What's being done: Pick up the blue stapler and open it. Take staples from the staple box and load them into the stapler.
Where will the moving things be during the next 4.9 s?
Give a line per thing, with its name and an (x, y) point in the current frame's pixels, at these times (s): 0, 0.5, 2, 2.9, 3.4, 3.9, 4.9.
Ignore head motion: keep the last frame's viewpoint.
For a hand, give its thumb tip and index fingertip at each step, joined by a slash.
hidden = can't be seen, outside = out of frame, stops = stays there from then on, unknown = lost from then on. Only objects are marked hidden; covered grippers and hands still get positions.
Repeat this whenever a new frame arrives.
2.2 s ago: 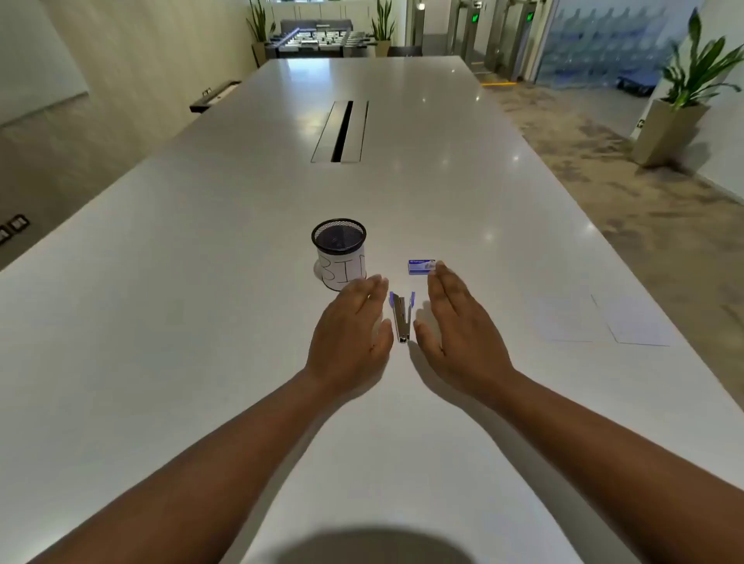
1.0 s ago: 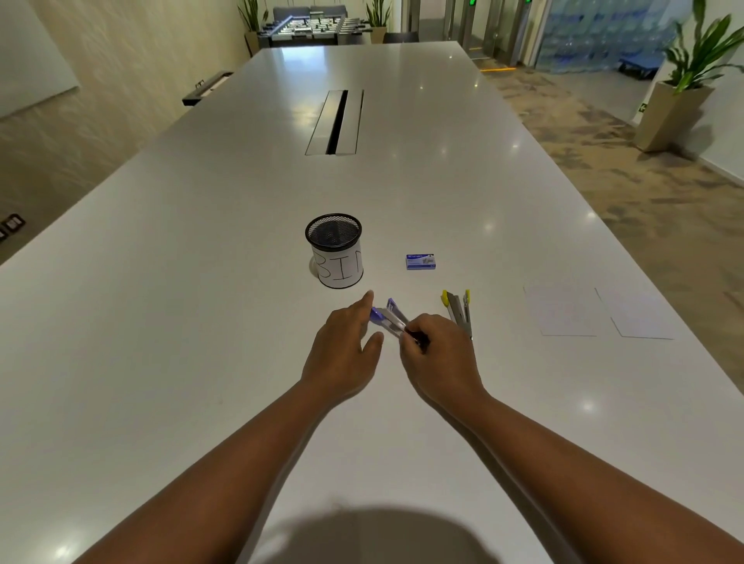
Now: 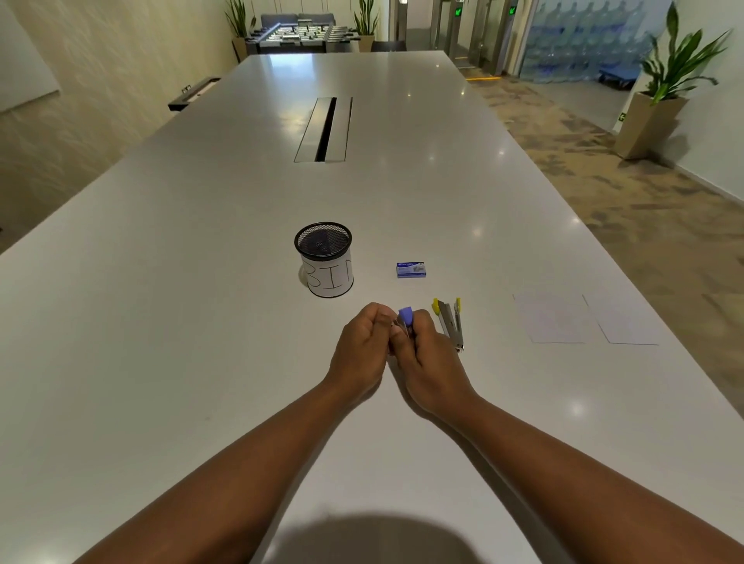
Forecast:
blue stapler: (403, 326) (401, 334) (404, 351) (405, 369) stops
left hand: (388, 314)/(400, 328) (374, 309)/(389, 317) (389, 312)/(394, 313) (387, 317)/(399, 313) (400, 313)/(399, 309) (394, 296)/(396, 288) (414, 273)/(412, 261)
right hand: (395, 324)/(399, 334) (409, 323)/(413, 335) (412, 374)/(421, 392) (400, 355)/(399, 330) (410, 350)/(393, 330) (415, 304)/(415, 294) (421, 277)/(420, 265)

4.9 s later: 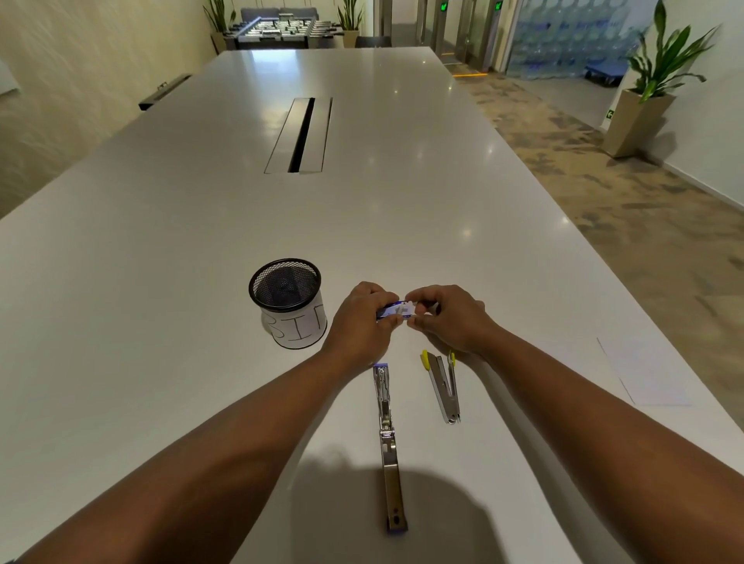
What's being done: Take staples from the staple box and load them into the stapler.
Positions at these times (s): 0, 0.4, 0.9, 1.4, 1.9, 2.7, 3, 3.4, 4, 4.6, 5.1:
right hand: (408, 318)/(406, 302) (413, 317)/(411, 306) (426, 307)/(416, 309) (410, 307)/(414, 310) (406, 307)/(417, 306) (417, 307)/(417, 308) (414, 338)/(410, 334) (429, 299)/(424, 296) (419, 305)/(420, 308) (419, 307)/(418, 307) (418, 322)/(413, 320)

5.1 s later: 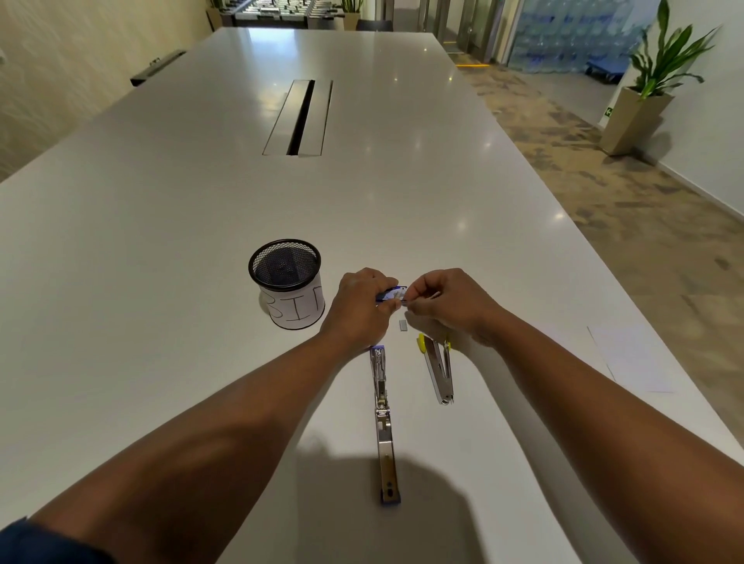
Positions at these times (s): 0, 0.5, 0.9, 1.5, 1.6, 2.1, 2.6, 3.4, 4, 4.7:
strip of staples: (403, 326) (401, 324) (384, 313) hidden hidden hidden hidden hidden hidden hidden
left hand: (397, 299)/(395, 280) (383, 298)/(388, 280) (385, 321)/(393, 316) (369, 352)/(376, 347) (370, 356)/(375, 354) (377, 363)/(385, 361) (374, 359)/(382, 366) (375, 358)/(381, 362) (372, 357)/(386, 370) (378, 381)/(379, 348)
right hand: (414, 306)/(409, 304) (404, 336)/(403, 326) (387, 330)/(387, 326) (371, 396)/(385, 398) (373, 395)/(387, 402) (377, 393)/(390, 404) stops

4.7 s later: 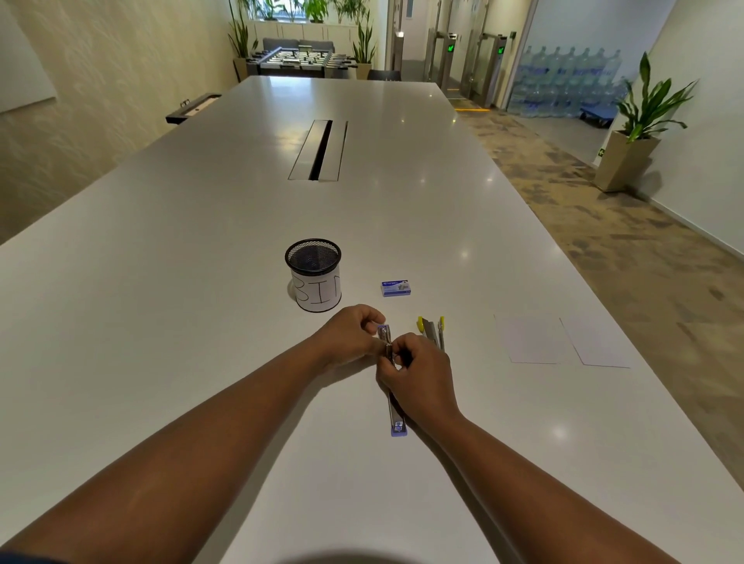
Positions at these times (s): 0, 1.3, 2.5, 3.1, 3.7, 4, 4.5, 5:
blue stapler: (392, 380) (391, 377) (389, 362) (386, 332) (383, 354) (379, 355) (380, 360) (382, 362)
left hand: (384, 350)/(385, 326) (378, 332)/(380, 334) (384, 330)/(385, 324) (384, 326)/(381, 323) (366, 301)/(382, 336) (364, 305)/(379, 341) (377, 313)/(379, 344) (375, 310)/(377, 342)
right hand: (385, 357)/(392, 362) (384, 360)/(389, 368) (387, 365)/(401, 352) (384, 356)/(385, 343) (373, 359)/(373, 348) (368, 361)/(380, 368) stops

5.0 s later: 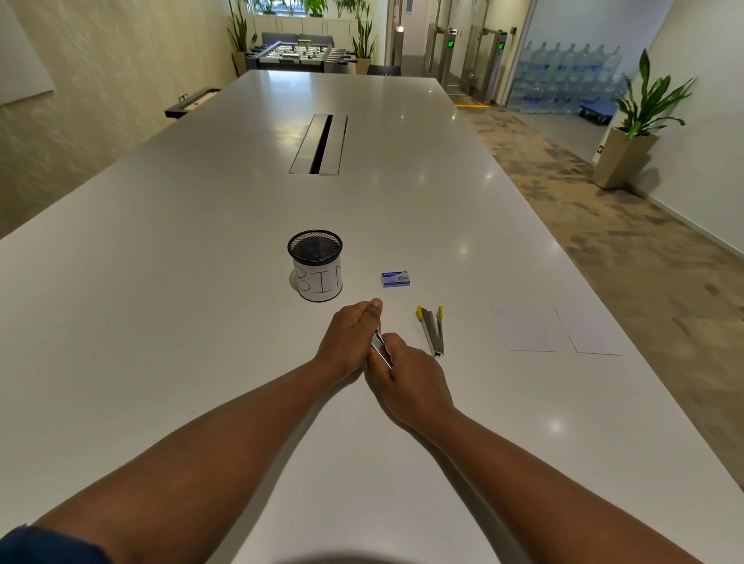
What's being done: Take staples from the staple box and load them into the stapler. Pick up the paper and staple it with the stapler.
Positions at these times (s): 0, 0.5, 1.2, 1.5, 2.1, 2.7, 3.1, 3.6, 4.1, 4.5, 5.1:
blue stapler: (382, 349) (388, 341) (560, 332) (580, 335) (578, 328) (504, 301) (476, 298) stops
small white paper: (524, 328) (524, 328) (524, 328) (524, 328) (517, 304) (447, 308) (421, 317) (418, 320) (420, 325) (418, 328) (422, 330)
left hand: (377, 299)/(378, 329) (366, 310)/(381, 326) (522, 342)/(507, 309) (531, 345)/(507, 321) (517, 314)/(515, 306) (452, 317)/(447, 300) (426, 302)/(425, 285) (428, 306)/(428, 294) (433, 311)/(426, 297) (428, 295)/(428, 303) (431, 290)/(404, 317)
right hand: (370, 348)/(382, 360) (386, 346)/(389, 352) (549, 348)/(563, 353) (561, 349)/(569, 353) (554, 314)/(542, 327) (466, 305)/(472, 304) (441, 305)/(445, 312) (440, 305)/(444, 322) (447, 306)/(447, 328) (442, 308)/(451, 327) (442, 310)/(446, 323)

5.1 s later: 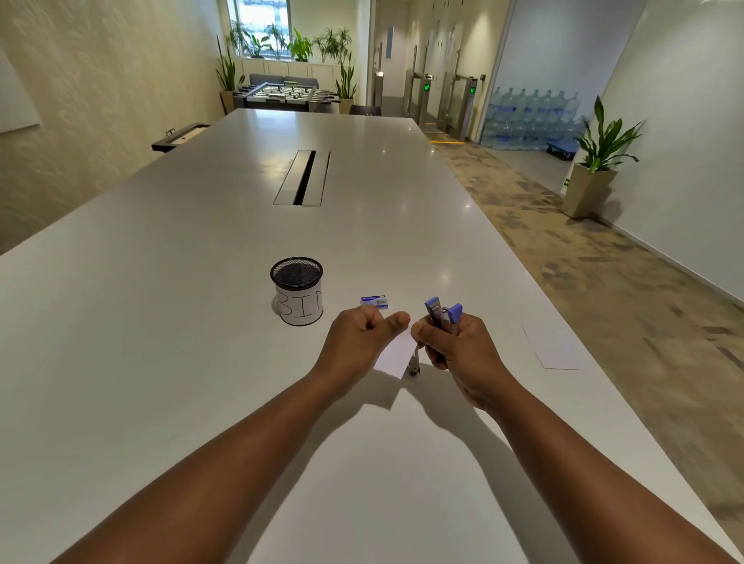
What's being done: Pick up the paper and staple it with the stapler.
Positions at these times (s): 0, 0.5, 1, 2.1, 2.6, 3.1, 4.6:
blue stapler: (443, 319) (451, 318) (466, 322) (411, 353) (402, 353) (398, 352) (406, 346)
small white paper: (396, 348) (401, 340) (415, 329) (393, 311) (394, 322) (391, 322) (391, 314)
left hand: (403, 310)/(380, 336) (400, 322)/(365, 349) (371, 310)/(358, 338) (378, 322)/(382, 303) (378, 333)/(383, 313) (374, 332)/(378, 311) (375, 328)/(376, 306)
right hand: (414, 328)/(419, 341) (421, 325)/(424, 336) (439, 320)/(440, 327) (398, 329)/(396, 329) (389, 328)/(385, 321) (386, 327)/(381, 321) (394, 322)/(389, 321)

